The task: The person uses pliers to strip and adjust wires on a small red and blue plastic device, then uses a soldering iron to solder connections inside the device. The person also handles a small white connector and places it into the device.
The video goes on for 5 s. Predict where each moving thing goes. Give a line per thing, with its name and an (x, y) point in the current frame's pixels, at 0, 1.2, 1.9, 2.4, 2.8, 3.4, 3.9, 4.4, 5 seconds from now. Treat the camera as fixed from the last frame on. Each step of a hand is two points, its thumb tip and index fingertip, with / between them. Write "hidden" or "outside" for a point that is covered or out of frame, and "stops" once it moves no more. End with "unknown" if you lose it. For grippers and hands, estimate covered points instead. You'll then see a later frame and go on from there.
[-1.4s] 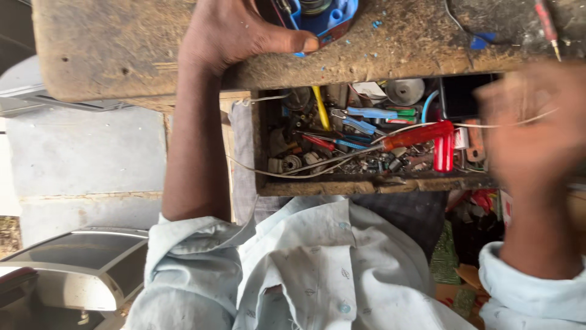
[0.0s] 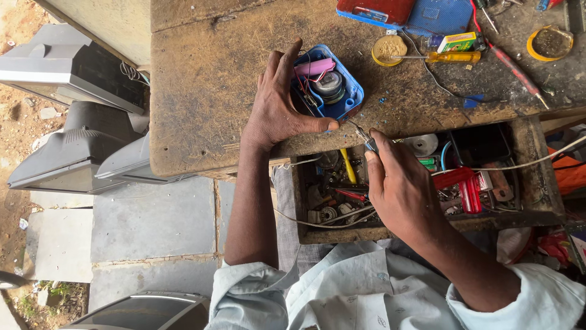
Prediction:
blue-handled cutting pliers: (368, 141) (360, 149) (360, 148) (363, 142) (357, 138) (356, 129) (358, 146) (363, 141) (367, 142)
left hand: (336, 132)/(296, 40) (331, 131)/(303, 51) (330, 130)/(304, 50) (328, 130)/(303, 51) (329, 130)/(302, 50) (334, 127)/(300, 48) (328, 126)/(298, 50) (330, 126)/(299, 52) (331, 125)/(302, 48)
right hand: (370, 155)/(375, 132) (365, 142)/(362, 146) (359, 147)/(367, 142) (350, 155)/(368, 129) (352, 148)/(366, 137) (358, 133)/(363, 143) (350, 134)/(359, 141) (358, 129)/(355, 144) (379, 123)/(361, 140)

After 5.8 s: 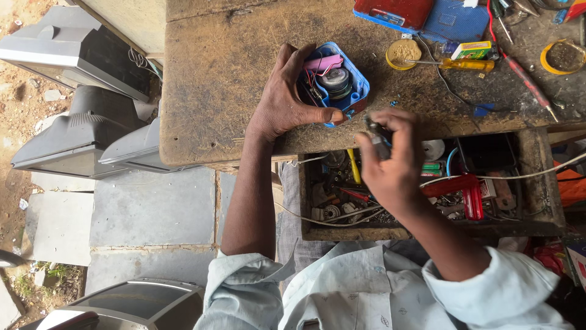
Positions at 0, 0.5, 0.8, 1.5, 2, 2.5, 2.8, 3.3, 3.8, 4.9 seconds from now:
blue-handled cutting pliers: (379, 138) (364, 125) (346, 159) (385, 134) (366, 110) (352, 188) (362, 188) stops
small white connector: hidden hidden hidden hidden hidden hidden hidden (467, 3) (472, 7) (362, 111)
left hand: (340, 124)/(310, 45) (341, 124)/(315, 46) (337, 120)/(311, 44) (339, 116)/(311, 42) (339, 120)/(309, 44) (334, 110)/(302, 38) (331, 115)/(300, 36) (335, 124)/(302, 42) (343, 120)/(307, 34) (346, 124)/(313, 36)
right hand: (360, 133)/(377, 120) (348, 121)/(364, 112) (341, 154)/(349, 141) (353, 137)/(377, 120) (343, 123)/(355, 110) (359, 202)/(356, 178) (389, 160)/(395, 145) (472, 3)/outside (466, 18)/(472, 8) (365, 124)/(369, 110)

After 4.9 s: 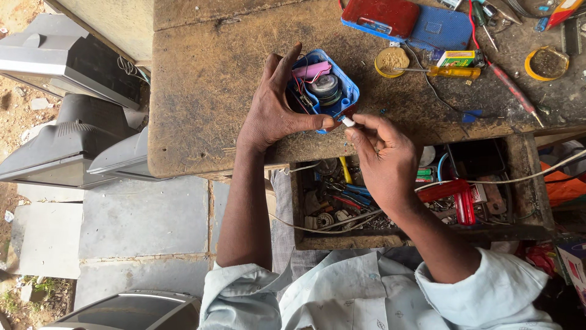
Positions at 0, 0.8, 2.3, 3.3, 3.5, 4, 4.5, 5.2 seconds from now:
left hand: (332, 134)/(297, 45) (333, 136)/(297, 46) (336, 138)/(302, 54) (337, 141)/(303, 58) stops

